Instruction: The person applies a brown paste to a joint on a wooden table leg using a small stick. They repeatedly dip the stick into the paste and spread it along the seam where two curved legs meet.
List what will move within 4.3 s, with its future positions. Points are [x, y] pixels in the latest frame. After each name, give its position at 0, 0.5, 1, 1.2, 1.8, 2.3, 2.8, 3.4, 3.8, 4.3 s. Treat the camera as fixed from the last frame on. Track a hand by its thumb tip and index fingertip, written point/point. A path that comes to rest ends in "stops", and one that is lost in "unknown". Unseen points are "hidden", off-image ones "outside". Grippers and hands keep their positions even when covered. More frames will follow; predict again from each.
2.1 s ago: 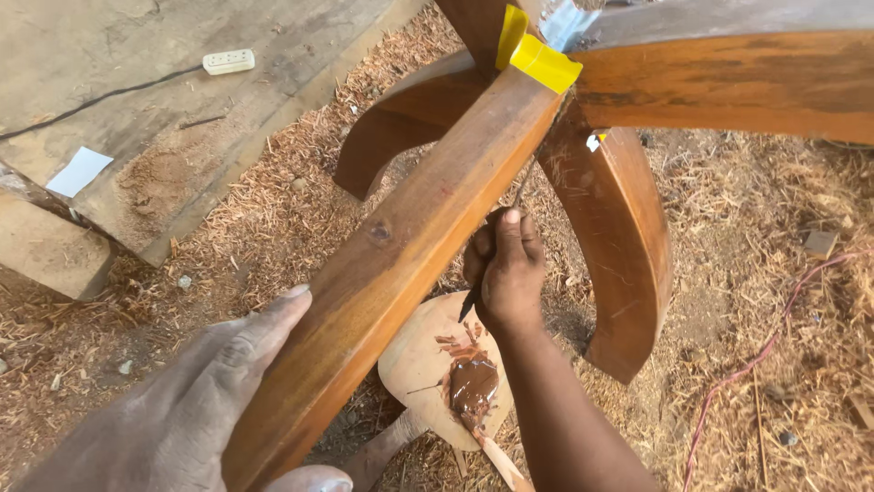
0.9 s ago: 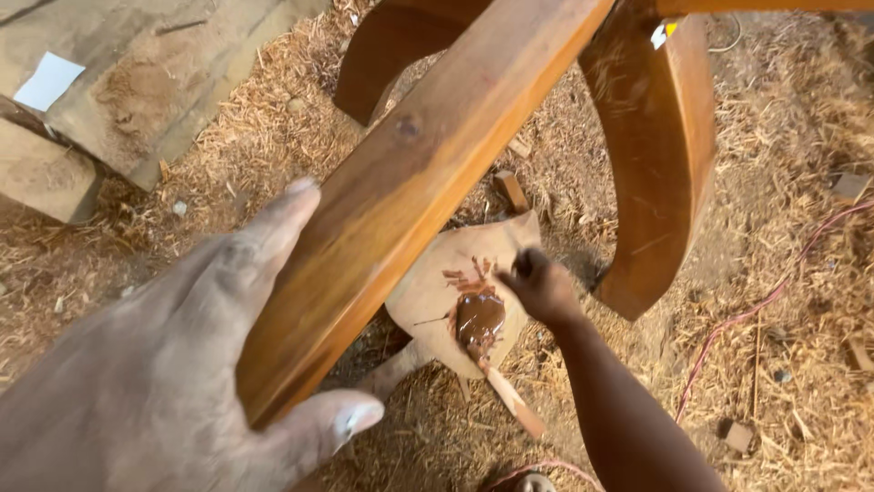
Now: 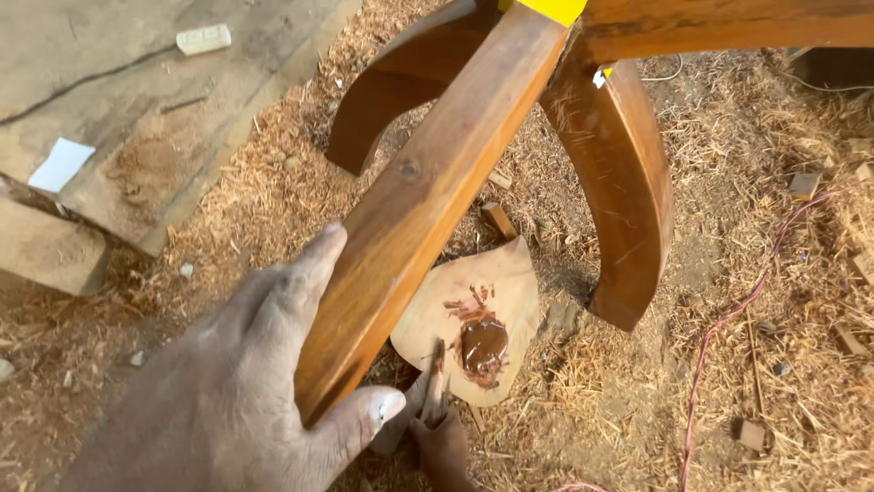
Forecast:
thin dark metal blade tool: hidden hidden hidden hidden hidden [507, 372] [534, 209] [523, 171] [519, 176] [513, 187]
small wooden stick: [436, 385] [446, 385] [451, 385] [448, 390] [459, 398] [455, 427] stops
wooden paddle with brown paste: [467, 324] [467, 324] [467, 324] [469, 330] [453, 322] [430, 343] stops
left hand: [379, 396]/[310, 239] [388, 408]/[324, 246] [393, 403]/[329, 245] [392, 404]/[328, 244] [389, 384]/[327, 231] [378, 405]/[314, 243] [365, 406]/[303, 249] [356, 384]/[297, 242] [357, 388]/[305, 244] [357, 383]/[307, 241]
right hand: [413, 420]/[434, 424] [404, 401]/[424, 408] [401, 404]/[423, 410] [406, 403]/[428, 408] [447, 430]/[466, 422] [495, 387]/[506, 384] [544, 193]/[514, 196] [533, 156]/[510, 162] [523, 163]/[505, 170] [530, 144]/[512, 159]

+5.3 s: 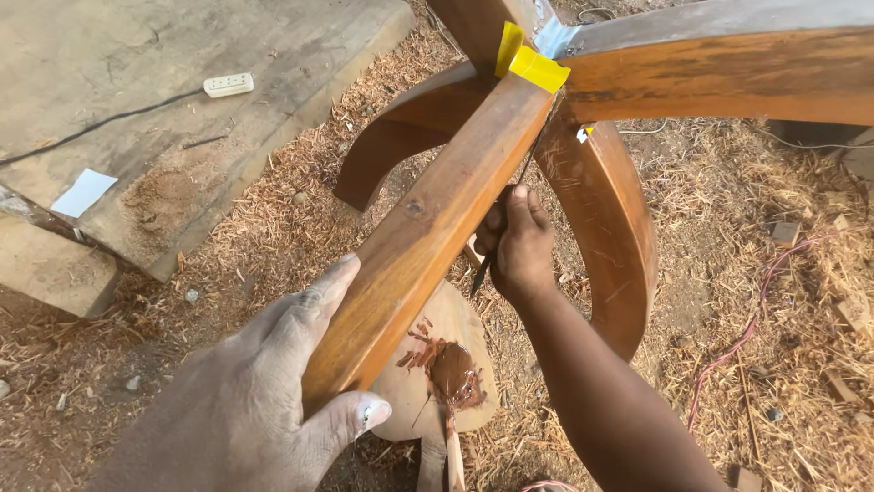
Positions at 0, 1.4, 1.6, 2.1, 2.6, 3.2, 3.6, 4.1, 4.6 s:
thin dark metal blade tool: [508, 208] [518, 207] [517, 205] [519, 196] [535, 173] [510, 200] [528, 170] [509, 215] [523, 171]
left hand: [368, 406]/[327, 270] [365, 397]/[329, 269] [368, 395]/[326, 274] [365, 388]/[325, 270] [361, 407]/[332, 277] [356, 400]/[326, 278] [357, 407]/[330, 281] [358, 402]/[331, 270] [359, 400]/[327, 276]
right hand: [519, 186]/[503, 203] [528, 192]/[501, 201] [531, 189]/[503, 200] [528, 182]/[503, 192] [528, 188]/[509, 182] [514, 190]/[496, 203] [516, 178]/[500, 177] [518, 191]/[498, 198] [515, 177]/[499, 179]

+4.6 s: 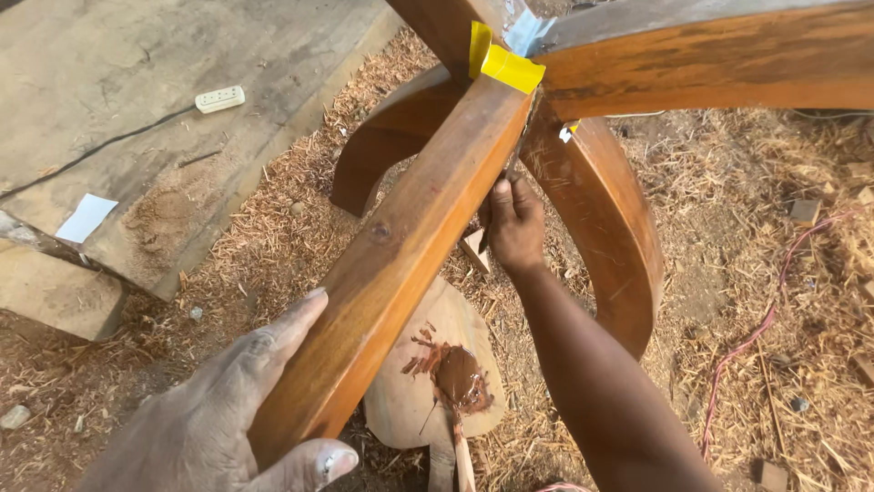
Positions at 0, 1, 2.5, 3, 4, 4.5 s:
thin dark metal blade tool: [508, 175] [500, 244] [496, 219] [496, 211] [504, 190] [493, 190]
right hand: [500, 181]/[484, 185] [504, 231]/[481, 224] [504, 199]/[480, 200] [502, 199]/[481, 200] [505, 189]/[486, 176] [499, 183]/[480, 184]

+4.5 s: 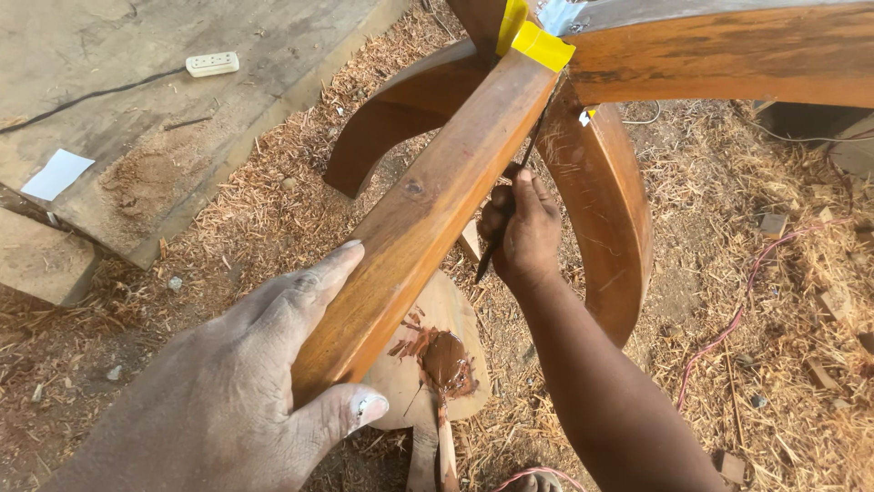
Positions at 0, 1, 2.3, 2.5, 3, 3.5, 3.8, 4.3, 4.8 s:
thin dark metal blade tool: [519, 178] [522, 183] [528, 196] [541, 188] [536, 154] [536, 179] [536, 166] [533, 167] [526, 177]

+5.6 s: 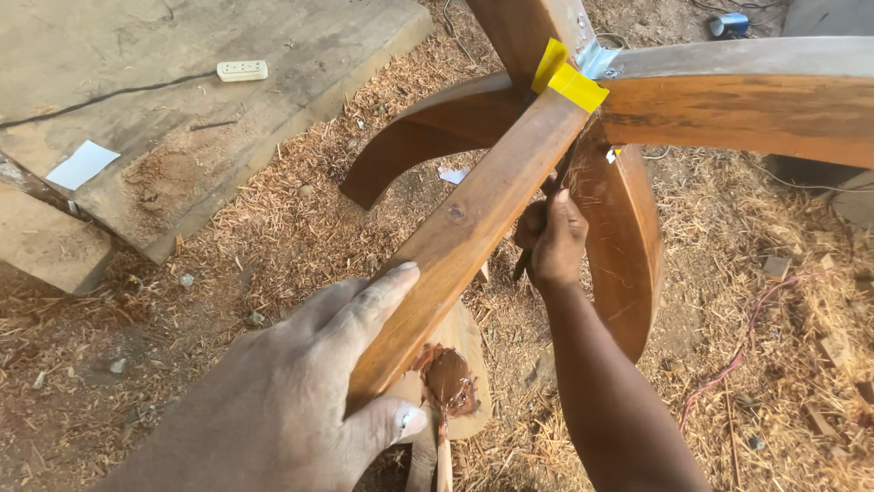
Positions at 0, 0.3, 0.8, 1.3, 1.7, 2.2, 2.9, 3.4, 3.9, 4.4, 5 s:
thin dark metal blade tool: [550, 198] [553, 214] [548, 223] [535, 245] [525, 262] [513, 283] hidden hidden hidden hidden hidden
left hand: [414, 412]/[387, 282] [412, 414]/[395, 279] [412, 419]/[390, 285] [412, 412]/[397, 279] [426, 403]/[405, 270] [415, 401]/[400, 274] [415, 399]/[400, 274] [414, 397]/[401, 272] [411, 399]/[400, 276] [408, 396]/[395, 275] [416, 400]/[401, 271]
right hand: [562, 193]/[536, 200] [570, 197]/[539, 194] [561, 219]/[540, 190] [539, 211]/[529, 191] [535, 207]/[524, 183] [545, 191]/[555, 171] [538, 212]/[541, 181] [541, 209]/[544, 180] [542, 198]/[557, 170] [543, 195]/[556, 165] [540, 202]/[559, 172]

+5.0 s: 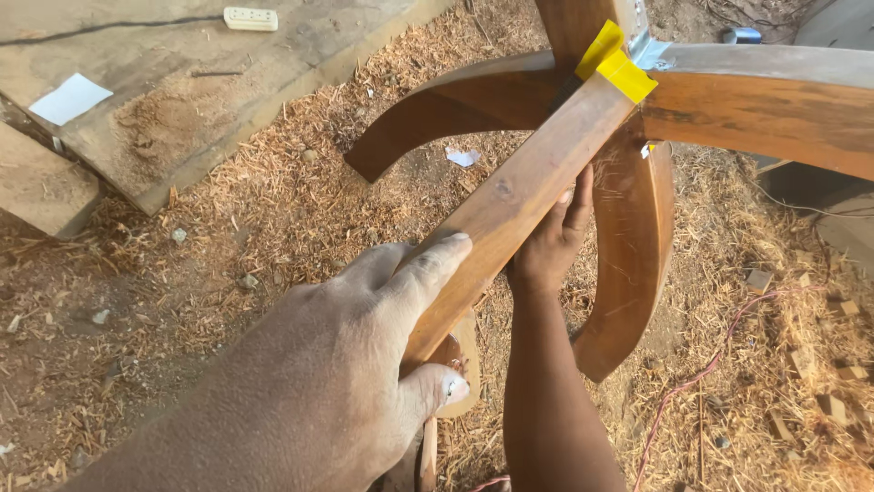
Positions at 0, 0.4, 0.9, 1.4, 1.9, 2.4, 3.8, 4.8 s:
thin dark metal blade tool: hidden [543, 224] [558, 212] [572, 200] [546, 212] [546, 211] [565, 212] [548, 205]
left hand: [455, 380]/[441, 246] [456, 380]/[435, 247] [448, 386]/[433, 251] [450, 383]/[427, 254] [436, 374]/[425, 249] [438, 374]/[428, 248] [437, 386]/[416, 256] [441, 380]/[421, 250]
right hand: [565, 195]/[586, 167] [565, 193]/[571, 155] [563, 191]/[551, 181] [567, 207]/[559, 188] [558, 207]/[554, 181] [561, 200]/[551, 200] [572, 212]/[563, 187] [555, 191]/[570, 164]

